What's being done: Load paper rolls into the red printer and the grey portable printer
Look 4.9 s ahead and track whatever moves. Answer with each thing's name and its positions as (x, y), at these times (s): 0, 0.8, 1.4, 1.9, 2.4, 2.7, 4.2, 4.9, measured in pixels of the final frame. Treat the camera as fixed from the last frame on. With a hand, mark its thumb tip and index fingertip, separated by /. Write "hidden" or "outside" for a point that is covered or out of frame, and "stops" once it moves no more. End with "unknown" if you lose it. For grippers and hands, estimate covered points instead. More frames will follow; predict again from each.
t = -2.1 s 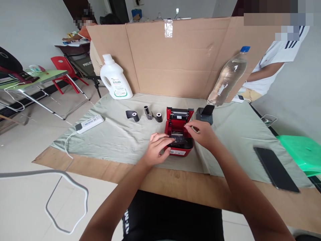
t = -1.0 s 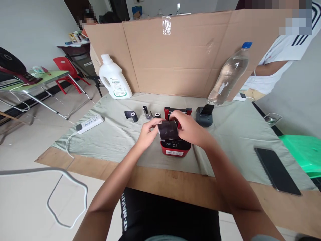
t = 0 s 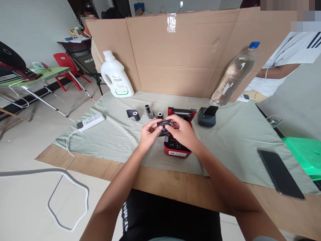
black paper roll: (165, 125) (170, 128) (167, 130) (168, 131) (167, 131) (163, 130) hidden (142, 124)
left hand: (163, 127)/(162, 121) (169, 137)/(163, 130) (167, 138)/(162, 121) (165, 138)/(164, 122) (164, 137)/(166, 123) (163, 135)/(164, 120) unknown
right hand: (167, 126)/(165, 122) (169, 125)/(167, 119) (171, 124)/(164, 121) (176, 122)/(170, 119) (175, 122)/(172, 119) (165, 128)/(166, 124) (137, 188)/(135, 185) (138, 184)/(138, 184)

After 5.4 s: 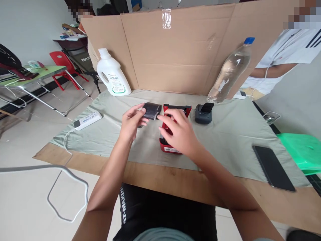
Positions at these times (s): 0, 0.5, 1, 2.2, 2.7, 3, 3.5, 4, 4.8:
black paper roll: (152, 111) (169, 118) (175, 125) (174, 135) (174, 135) hidden hidden hidden hidden
left hand: (145, 109)/(143, 105) (161, 124)/(158, 110) (173, 126)/(171, 118) (168, 146)/(174, 148) (169, 150)/(174, 151) (168, 151)/(173, 151) (165, 142)/(164, 128) (167, 145)/(170, 143) (168, 149)/(169, 144)
right hand: (162, 128)/(155, 123) (171, 123)/(167, 119) (177, 126)/(172, 123) (189, 108)/(184, 107) (186, 118)/(181, 117) (183, 130)/(177, 133) (183, 131)/(180, 122) stops

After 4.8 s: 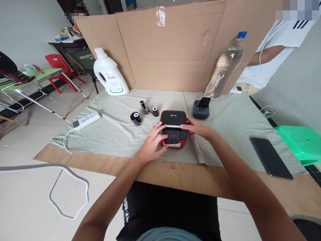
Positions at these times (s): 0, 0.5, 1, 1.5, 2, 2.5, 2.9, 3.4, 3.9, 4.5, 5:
red printer: (174, 129) (174, 128) (175, 101) stops
grey portable printer: (201, 109) (201, 109) (201, 109) (199, 107) (198, 109) (180, 125) (180, 130) stops
right hand: (179, 127)/(179, 119) (175, 144)/(184, 120) (178, 107)/(181, 92) (193, 111)/(194, 105) (192, 118)/(206, 108) (173, 135)/(188, 118) (172, 140)/(190, 122) stops

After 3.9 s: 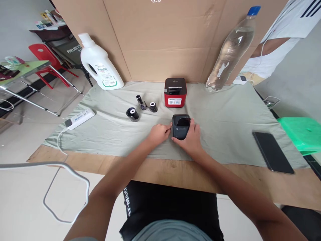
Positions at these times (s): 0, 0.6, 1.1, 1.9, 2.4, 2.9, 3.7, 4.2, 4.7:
black paper roll: hidden hidden hidden hidden (180, 119) (180, 119) (181, 117) (171, 118) (168, 116)
left hand: (168, 130)/(171, 126) (167, 131)/(171, 125) (167, 130)/(171, 125) (166, 126)/(172, 118) (167, 122)/(172, 111) (171, 128)/(182, 125) (167, 124)/(175, 120) (168, 122)/(169, 114) (167, 119)/(166, 113)
right hand: (173, 137)/(190, 119) (173, 137)/(190, 119) (173, 138)/(190, 119) (174, 138)/(190, 117) (174, 138)/(186, 121) (188, 131)/(185, 128) (186, 118)/(184, 117) (171, 121)/(170, 117) (170, 118)/(170, 112)

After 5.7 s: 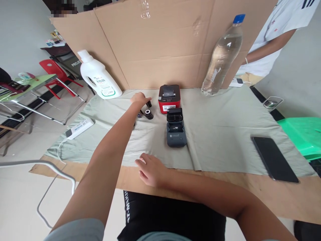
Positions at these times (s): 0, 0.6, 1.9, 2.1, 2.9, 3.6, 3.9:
thin black paper roll: hidden (133, 103) (173, 126) (173, 129) hidden hidden hidden
left hand: (151, 100)/(145, 100) (134, 106)/(134, 101) (168, 128)/(170, 126) (172, 134)/(174, 132) (174, 136)/(174, 138) (174, 134)/(167, 126) (173, 137)/(167, 125)
right hand: (141, 171)/(137, 167) (141, 169)/(137, 165) (179, 127)/(174, 126) (178, 125)/(176, 124) (179, 128)/(177, 119) (183, 130)/(184, 125) (173, 144)/(180, 127)

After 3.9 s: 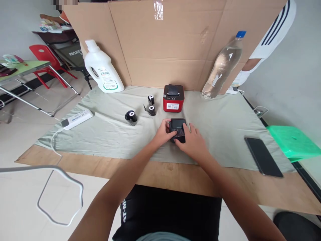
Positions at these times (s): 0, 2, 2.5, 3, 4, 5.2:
red printer: (174, 98) (173, 98) (175, 113) (177, 118) stops
grey portable printer: (178, 130) (199, 102) stops
left hand: (176, 132)/(171, 121) (168, 98)/(166, 93) unknown

